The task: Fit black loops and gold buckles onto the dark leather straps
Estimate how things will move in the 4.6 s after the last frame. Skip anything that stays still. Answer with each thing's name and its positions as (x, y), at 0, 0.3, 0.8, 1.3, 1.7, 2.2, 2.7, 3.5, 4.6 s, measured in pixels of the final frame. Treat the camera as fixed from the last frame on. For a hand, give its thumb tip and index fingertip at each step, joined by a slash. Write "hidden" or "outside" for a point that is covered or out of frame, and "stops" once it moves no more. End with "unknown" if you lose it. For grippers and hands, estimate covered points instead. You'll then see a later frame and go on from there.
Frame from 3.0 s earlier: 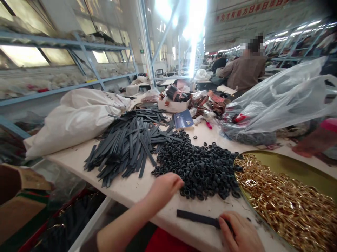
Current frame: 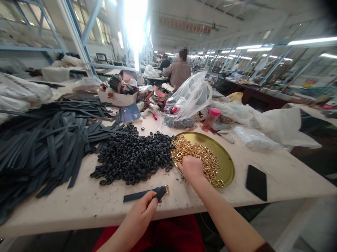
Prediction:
dark leather strap: (157, 197) (157, 191) (156, 181) (151, 191) (153, 199) (157, 206) (158, 207) (160, 214) (144, 198)
gold buckle: hidden hidden (174, 166) (162, 193) (166, 199) (163, 199) (160, 203) (161, 219) hidden
left hand: (157, 198)/(159, 205) (158, 193)/(160, 199) (164, 181)/(164, 182) (161, 191)/(160, 195) (159, 200)/(160, 207) (160, 208)/(162, 218) (161, 211)/(162, 217) (159, 217)/(158, 229) (152, 193)/(150, 203)
right hand: (181, 161)/(185, 162) (182, 162)/(186, 163) (174, 165)/(176, 170) (166, 198)/(164, 206) (168, 198)/(167, 195) (164, 198)/(161, 193) (162, 203)/(160, 199) (161, 213)/(162, 214) (167, 169)/(166, 173)

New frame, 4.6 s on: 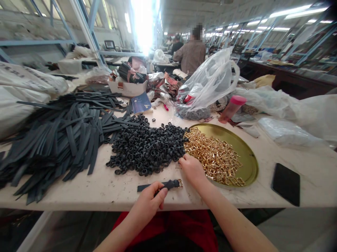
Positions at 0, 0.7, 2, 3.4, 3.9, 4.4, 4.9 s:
dark leather strap: (158, 192) (170, 212) (171, 200) (178, 214) (180, 216) (176, 234) (173, 229)
gold buckle: hidden (173, 206) (183, 191) (185, 215) hidden hidden hidden
black loop: hidden (181, 198) (174, 200) (179, 212) (179, 215) (175, 232) (174, 227)
left hand: (166, 188)/(164, 197) (172, 208)/(176, 204) (175, 205)/(173, 203) (178, 214)/(176, 209) (182, 219)/(178, 215) (177, 236)/(175, 238) (170, 232)/(166, 247)
right hand: (181, 163)/(179, 166) (178, 201)/(180, 198) (175, 191)/(181, 195) (180, 209)/(179, 209) (182, 211)/(183, 209) (179, 230)/(178, 229) (178, 225)/(172, 226)

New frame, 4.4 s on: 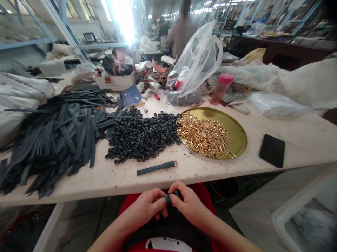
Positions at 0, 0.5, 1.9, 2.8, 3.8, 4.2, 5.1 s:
dark leather strap: (167, 199) (166, 196) (150, 174) (147, 172) stops
dark leather strap: hidden hidden hidden (137, 196) (154, 170) (160, 183) (162, 172)
black loop: hidden hidden hidden hidden (165, 156) (161, 181) hidden
left hand: (169, 200)/(168, 203) (164, 200)/(161, 211) (93, 155)/(92, 156) (143, 184)/(149, 178) (153, 176)/(154, 183) (161, 185)/(160, 195) (161, 175)/(163, 181)
right hand: (172, 197)/(171, 197) (170, 193)/(166, 195) (158, 168)/(158, 162) (158, 152)/(157, 153) (166, 155)/(169, 159) (160, 181)/(162, 178) (195, 146)/(197, 146)

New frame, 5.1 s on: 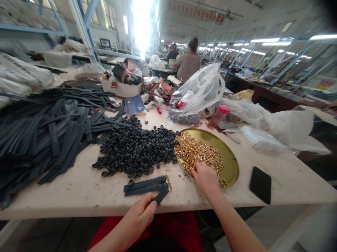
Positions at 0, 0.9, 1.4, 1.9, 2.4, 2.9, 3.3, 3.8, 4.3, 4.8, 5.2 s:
dark leather strap: (159, 197) (171, 202) (165, 201) (161, 202) (160, 217) (145, 224) (125, 204) (121, 194) (148, 213) (155, 213) (154, 210)
gold buckle: hidden hidden (166, 198) (162, 203) (157, 216) (140, 219) (142, 217) (145, 215) (147, 213) (161, 210) (163, 206)
black loop: (131, 183) (131, 183) (131, 183) (131, 183) (131, 183) (131, 183) (131, 183) (134, 189) (154, 208) (156, 212) (157, 216)
left hand: (157, 201)/(158, 209) (169, 201)/(170, 209) (167, 204)/(168, 208) (163, 204)/(162, 210) (160, 222)/(158, 232) (148, 226)/(136, 234) (125, 208)/(130, 206) (122, 198)/(124, 203) (147, 216)/(152, 205) (157, 214)/(154, 211) (156, 211)/(156, 210)
right hand: (193, 170)/(195, 170) (183, 190)/(182, 196) (170, 197)/(170, 201) (168, 196)/(166, 203) (164, 220)/(165, 220) (144, 227)/(148, 228) (135, 197)/(133, 200) (132, 185)/(134, 190) (153, 212)/(155, 208) (163, 211)/(157, 214) (161, 210)/(162, 213)

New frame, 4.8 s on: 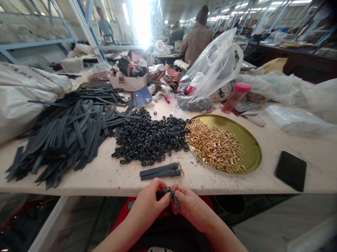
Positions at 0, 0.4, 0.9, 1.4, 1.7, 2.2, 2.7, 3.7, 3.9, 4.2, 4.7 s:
dark leather strap: (166, 193) (165, 191) (171, 198) (172, 214) (171, 217) (172, 202) (170, 198) (169, 203) (168, 199) (169, 196) (171, 192)
gold buckle: (172, 191) (174, 187) (185, 194) (184, 195) (184, 196) (184, 198) (181, 193) (180, 199) (177, 197) (179, 194) (180, 194)
black loop: (168, 193) (169, 196) (171, 199) (172, 211) (171, 215) (173, 203) (170, 199) (169, 204) (167, 200) (169, 197) (171, 192)
left hand: (169, 194)/(166, 192) (168, 192)/(168, 191) (172, 203)/(170, 200) (173, 217)/(171, 214) (171, 223)/(165, 234) (172, 211)/(173, 220) (168, 206)/(168, 214) (171, 214)/(169, 218) (170, 207)/(167, 214) (167, 199)/(164, 212) (173, 195)/(170, 208)
right hand: (174, 191)/(169, 194) (171, 190)/(173, 194) (174, 194)/(176, 194) (175, 213)/(177, 213) (175, 214)/(175, 216) (176, 194)/(175, 198) (175, 192)/(174, 195) (175, 206)/(172, 201) (172, 201)/(170, 197) (173, 193)/(169, 191) (175, 193)/(169, 186)

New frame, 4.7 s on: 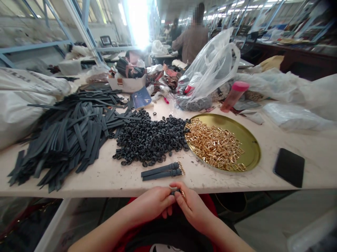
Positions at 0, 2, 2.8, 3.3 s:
dark leather strap: hidden hidden (150, 198) (165, 176)
left hand: (175, 194)/(172, 207) (82, 137)/(83, 136) (157, 186)/(162, 184) (162, 179)/(162, 187)

